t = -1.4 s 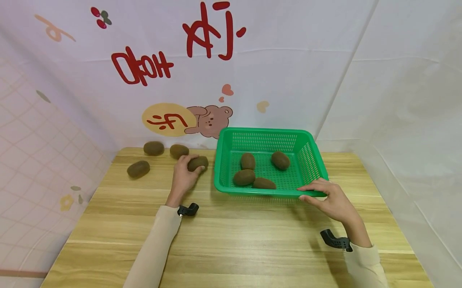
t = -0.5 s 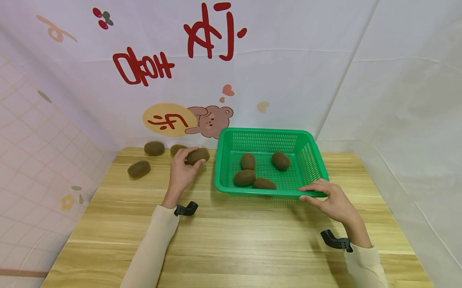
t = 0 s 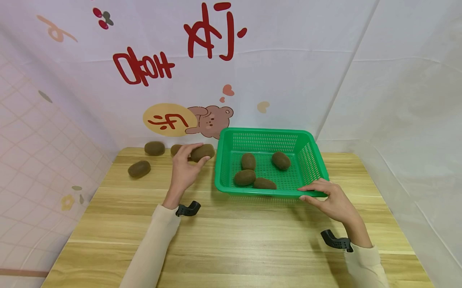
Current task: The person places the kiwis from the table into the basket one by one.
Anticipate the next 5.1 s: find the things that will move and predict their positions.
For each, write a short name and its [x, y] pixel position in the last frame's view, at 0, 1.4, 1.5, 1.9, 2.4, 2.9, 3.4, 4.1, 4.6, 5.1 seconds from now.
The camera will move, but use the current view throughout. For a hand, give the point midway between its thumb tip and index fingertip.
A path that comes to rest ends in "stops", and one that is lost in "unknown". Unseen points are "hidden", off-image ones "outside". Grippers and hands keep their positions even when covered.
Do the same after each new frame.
brown kiwi: [203, 153] [237, 162] stops
left hand: [206, 151] [228, 150] [227, 150] [217, 146] [197, 145] [181, 146] [165, 150] [145, 155] [138, 162] [140, 164]

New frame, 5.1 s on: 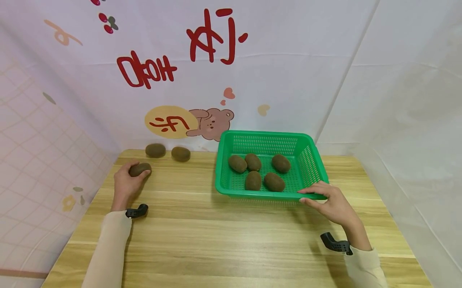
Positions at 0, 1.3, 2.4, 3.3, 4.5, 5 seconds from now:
brown kiwi: [140, 170] [154, 165] [170, 159] [187, 157] [223, 158] [232, 163]
left hand: [141, 166] [157, 162] [174, 157] [193, 155] [229, 157] [238, 161]

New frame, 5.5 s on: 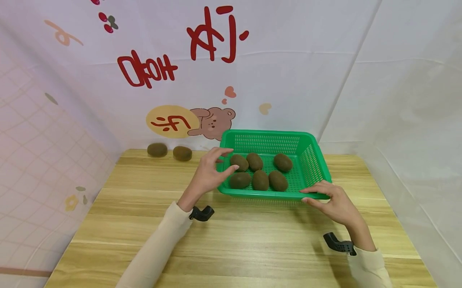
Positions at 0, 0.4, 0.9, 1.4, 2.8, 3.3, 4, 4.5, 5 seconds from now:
brown kiwi: [183, 154] [183, 154] [183, 154] [183, 154] [185, 153] [186, 153] [192, 153] [195, 152] [199, 151]
left hand: [236, 159] [228, 155] [216, 153] [205, 151] [187, 151] [189, 152] [195, 151] [200, 150] [205, 149]

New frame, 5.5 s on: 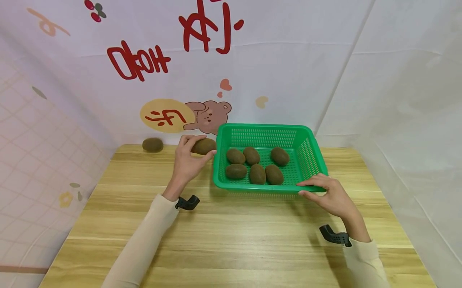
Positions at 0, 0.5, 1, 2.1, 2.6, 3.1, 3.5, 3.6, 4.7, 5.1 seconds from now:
brown kiwi: [204, 146] [217, 149] [228, 156] [241, 178] stops
left hand: [211, 145] [224, 149] [236, 156] [227, 152] [214, 145] [201, 142] [188, 141] [186, 141] [162, 139] [155, 141]

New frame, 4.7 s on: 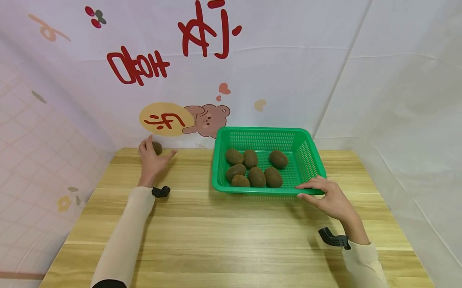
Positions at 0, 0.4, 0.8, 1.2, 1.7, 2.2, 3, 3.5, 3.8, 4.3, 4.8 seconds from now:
brown kiwi: [154, 148] [153, 148] [152, 148] [152, 147] [154, 148] [162, 148] [175, 149] [185, 148] [191, 146] [201, 142] [216, 140]
left hand: [161, 142] [154, 144] [152, 145] [151, 145] [154, 145] [162, 146] [177, 147] [186, 145] [192, 143] [204, 140] [220, 138]

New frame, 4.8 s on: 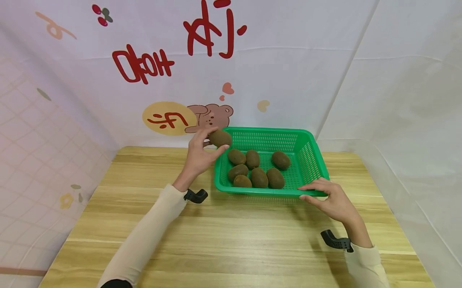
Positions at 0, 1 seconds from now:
brown kiwi: [220, 139] [248, 141]
left hand: [223, 137] [251, 140]

